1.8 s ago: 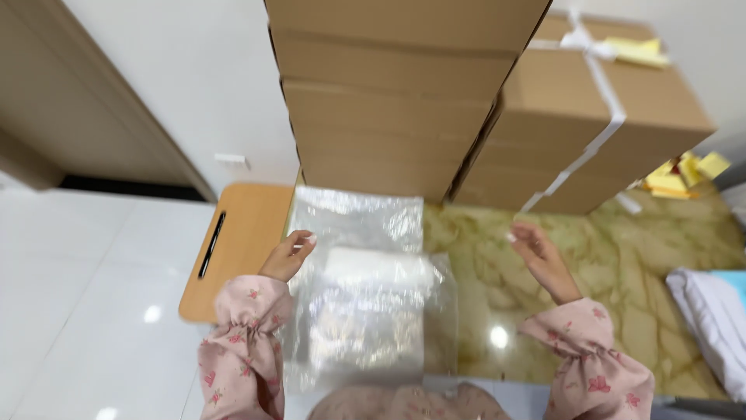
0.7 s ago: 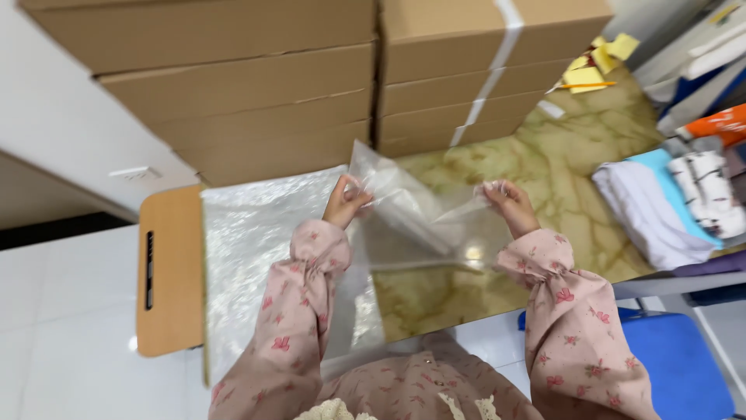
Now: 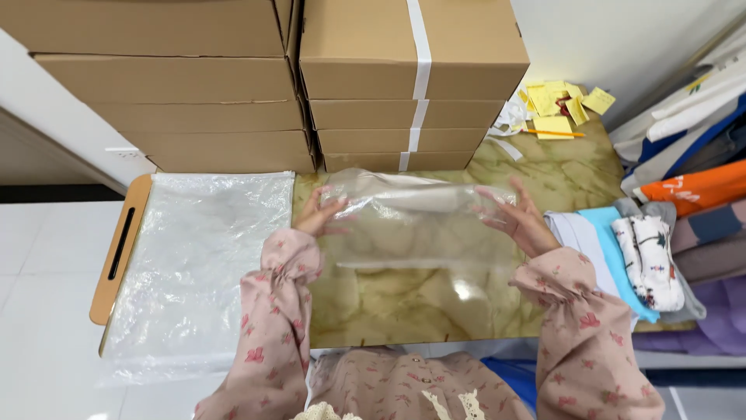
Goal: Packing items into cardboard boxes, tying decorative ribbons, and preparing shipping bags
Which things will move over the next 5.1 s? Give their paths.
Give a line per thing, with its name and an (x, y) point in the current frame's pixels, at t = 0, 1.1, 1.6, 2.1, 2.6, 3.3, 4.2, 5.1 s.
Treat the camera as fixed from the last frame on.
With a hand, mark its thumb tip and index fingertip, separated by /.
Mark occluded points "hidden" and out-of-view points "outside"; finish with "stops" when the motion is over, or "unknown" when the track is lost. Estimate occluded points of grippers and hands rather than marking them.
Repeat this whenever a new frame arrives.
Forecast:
clear plastic zip bag: (422, 228) (436, 196) (418, 218) (450, 246) (437, 240) (423, 229) (426, 224) (418, 220)
rolled white cloth: (402, 254) (426, 238) (397, 240) (451, 251) (417, 242) (392, 249) (400, 231) (385, 227)
left hand: (347, 200)/(335, 186) (388, 178)/(345, 149) (551, 212)/(537, 212) (434, 205)/(421, 206) (346, 213)/(333, 208) (503, 217)/(499, 214) (375, 232)/(382, 204) (360, 223)/(365, 212)
right hand: (497, 203)/(508, 179) (583, 175)/(556, 186) (550, 220)/(535, 228) (554, 221)/(543, 233) (543, 184)/(531, 193) (543, 206)/(534, 212) (415, 249)/(412, 250) (390, 239)/(379, 214)

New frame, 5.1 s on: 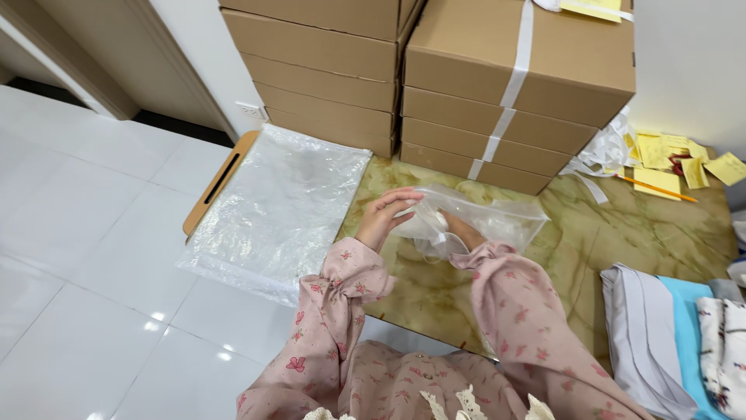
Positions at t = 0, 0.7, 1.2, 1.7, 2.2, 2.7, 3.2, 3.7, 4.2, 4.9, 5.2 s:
clear plastic zip bag: (466, 222) (532, 231) (535, 244) (427, 214) (412, 221) stops
rolled white cloth: (434, 224) (471, 233) (493, 238) (632, 231) (578, 251) (523, 251) (505, 260) (541, 259) (631, 293) (664, 321) (664, 321)
left hand: (410, 201)/(418, 194) (456, 212)/(459, 210) (450, 204)/(452, 215) (351, 190)/(341, 181) (491, 210)/(495, 208) (487, 227)/(495, 223) (479, 278)/(479, 248) (508, 270)/(514, 269) (638, 316)/(603, 293) (613, 319)/(603, 313) (546, 295)/(544, 294)
right hand: (434, 236)/(431, 211) (459, 202)/(476, 209) (506, 219)/(543, 215) (656, 213)/(680, 231) (568, 227)/(555, 201) (525, 244)/(503, 231) (508, 269)/(547, 263) (569, 287)/(586, 270) (701, 331)/(687, 310) outside (648, 321)/(637, 307)

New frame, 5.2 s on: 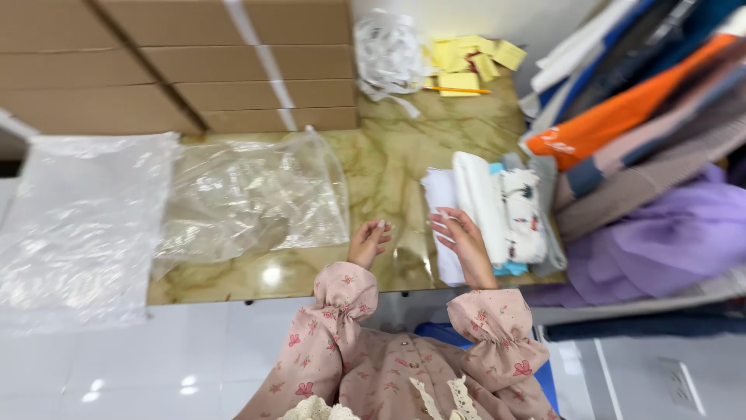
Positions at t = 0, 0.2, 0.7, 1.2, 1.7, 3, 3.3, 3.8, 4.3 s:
clear plastic zip bag: (254, 198) (254, 198) (254, 198) (268, 198) (272, 199) (299, 228) (299, 219) (310, 223) (308, 229)
left hand: (383, 223)/(385, 222) (341, 225)/(344, 225) (194, 252)/(188, 246) (191, 241)/(192, 247) (169, 232)/(172, 242) (216, 187)/(214, 189) (215, 188)/(215, 188) (211, 168)/(207, 172) (210, 177)/(209, 181)
right hand: (443, 217)/(439, 208) (382, 219)/(379, 214) (353, 228)/(360, 219) (349, 234)/(357, 231) (381, 226)/(385, 231) (373, 182)/(381, 181) (375, 168)/(381, 167) (388, 149)/(398, 153) (380, 149)/(383, 152)

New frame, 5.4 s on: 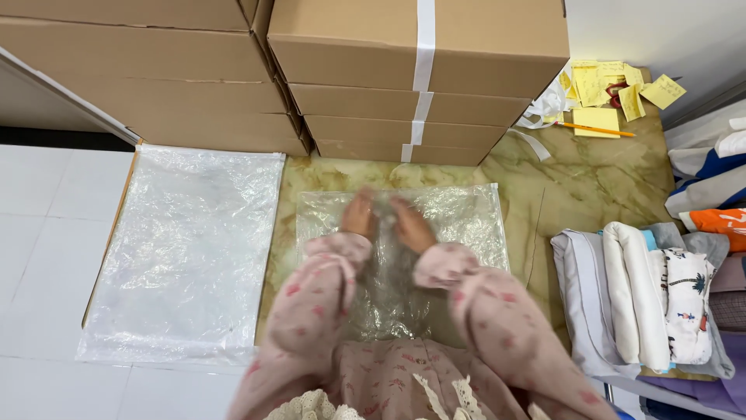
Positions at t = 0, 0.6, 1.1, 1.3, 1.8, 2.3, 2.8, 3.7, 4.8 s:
clear plastic zip bag: (400, 262) (391, 256) (391, 256) (391, 256) (391, 256) (391, 256) (391, 256) (393, 239) (333, 255)
left hand: (364, 208)/(361, 196) (359, 219)/(339, 196) (325, 247)/(313, 224) (297, 250)/(306, 217) (346, 298)/(332, 274) (334, 306)/(319, 282) (322, 299)/(288, 285) (307, 303)/(343, 281) (388, 282)/(394, 295)
right hand: (403, 225)/(395, 199) (421, 214)/(426, 201) (461, 248)/(470, 225) (418, 240)/(433, 232) (465, 284)/(472, 260) (395, 328)/(390, 304) (496, 286)/(509, 269) (432, 281)/(429, 280) (437, 279)/(441, 286)

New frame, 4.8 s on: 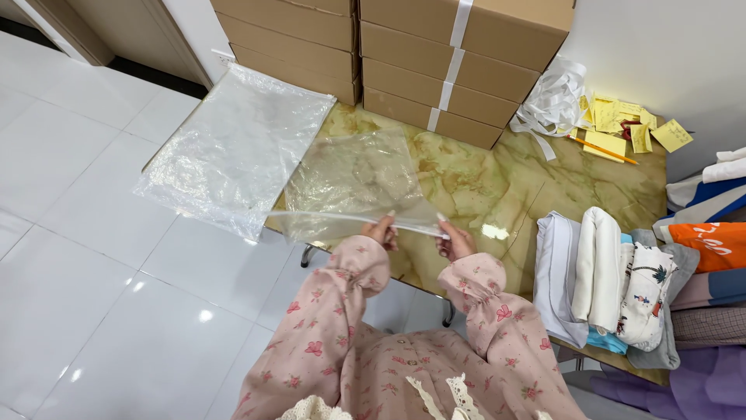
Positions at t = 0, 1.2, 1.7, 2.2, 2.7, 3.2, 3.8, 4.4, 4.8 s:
clear plastic zip bag: (356, 187) (362, 193) (386, 199) (387, 200) (383, 202) (313, 158) (253, 165) (243, 158) (257, 160)
left hand: (394, 216)/(396, 231) (399, 230)/(397, 246) (320, 217)/(319, 232) (313, 223)/(308, 238) (313, 227)/(316, 215) (214, 224)/(206, 236) (153, 194)/(150, 198) (139, 192)/(122, 191) (162, 197)/(153, 191)
right hand: (436, 221)/(437, 231) (435, 234)/(440, 243) (491, 227)/(501, 241) (455, 200)/(468, 205) (430, 189)/(435, 188) (390, 154)/(394, 152) (313, 151)/(322, 143) (311, 158)/(328, 148) (320, 172)/(324, 160)

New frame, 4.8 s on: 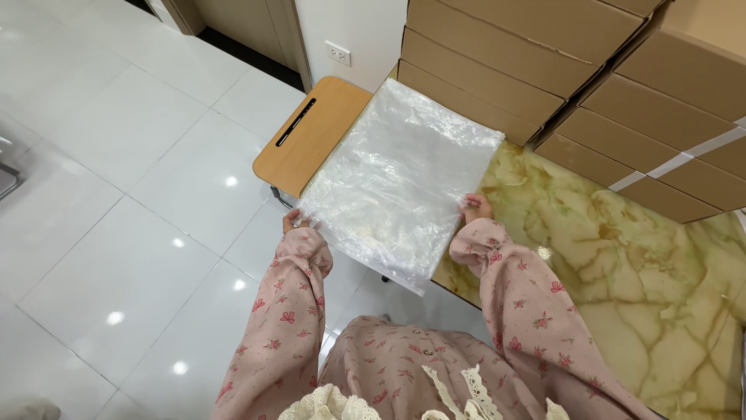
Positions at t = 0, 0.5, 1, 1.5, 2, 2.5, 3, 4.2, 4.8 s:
left hand: (305, 216)/(299, 209) (306, 210)/(296, 205) (303, 208)/(288, 210) (300, 208)/(294, 214) (298, 206)/(293, 211) (385, 228)/(382, 213) (376, 218)/(369, 196) (435, 201)/(434, 177) (394, 149)/(395, 135)
right hand: (461, 206)/(467, 194) (463, 209)/(470, 203) (463, 218)/(470, 204) (465, 216)/(470, 198) (467, 223)/(473, 202) (399, 240)/(407, 217) (421, 247)/(441, 221) (463, 202)/(480, 182) (409, 173)/(407, 150)

